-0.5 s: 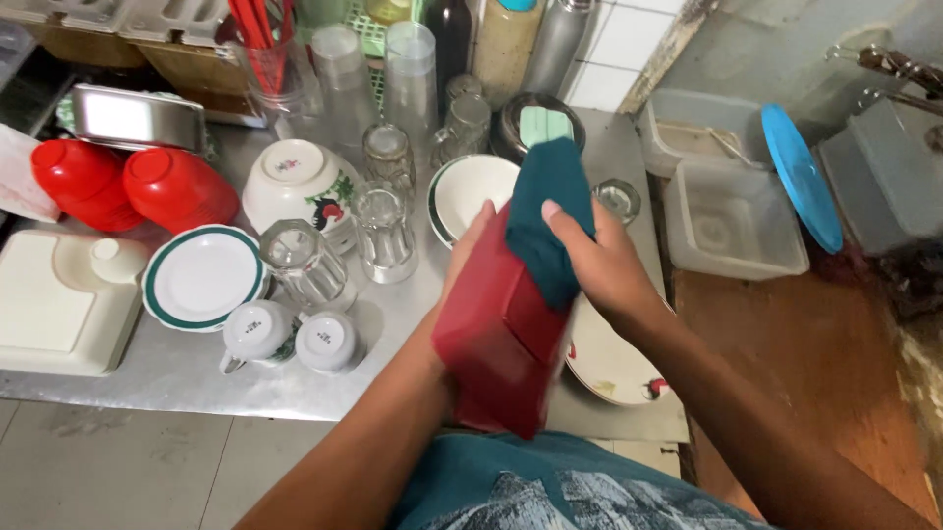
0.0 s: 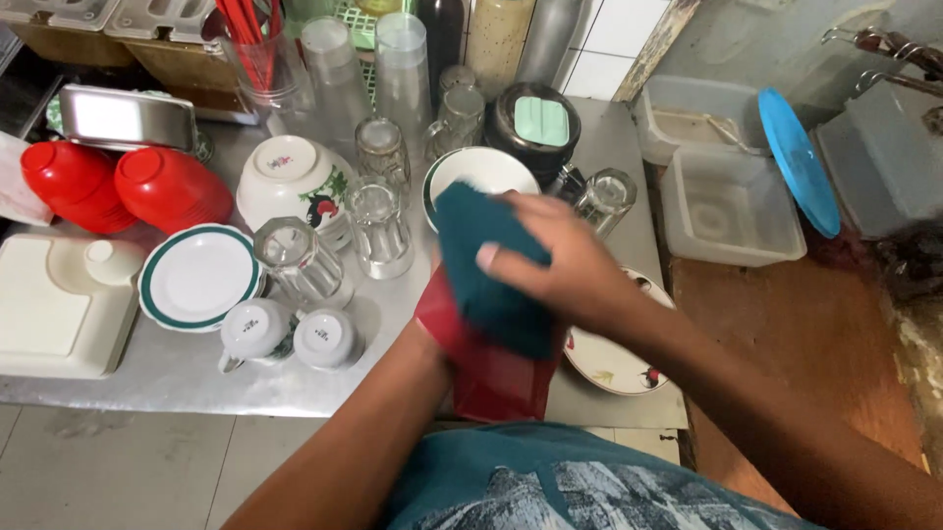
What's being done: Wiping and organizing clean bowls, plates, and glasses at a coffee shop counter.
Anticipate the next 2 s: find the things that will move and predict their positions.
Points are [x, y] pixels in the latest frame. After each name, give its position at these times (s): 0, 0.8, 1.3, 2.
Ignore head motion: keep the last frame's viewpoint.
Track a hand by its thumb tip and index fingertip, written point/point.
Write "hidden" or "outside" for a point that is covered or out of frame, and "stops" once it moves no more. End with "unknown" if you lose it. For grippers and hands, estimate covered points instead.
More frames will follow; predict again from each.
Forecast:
dark red square bowl: [491, 336] [487, 341] [504, 322] [502, 322]
dark teal cloth: [494, 265] [495, 267] [536, 232] [538, 258]
left hand: [452, 200]/[520, 209] [441, 209]/[513, 206] [437, 205]/[521, 201] [478, 227]/[520, 219]
right hand: [500, 247]/[498, 218] [492, 262]/[489, 227] [524, 233]/[525, 203] [536, 251]/[539, 225]

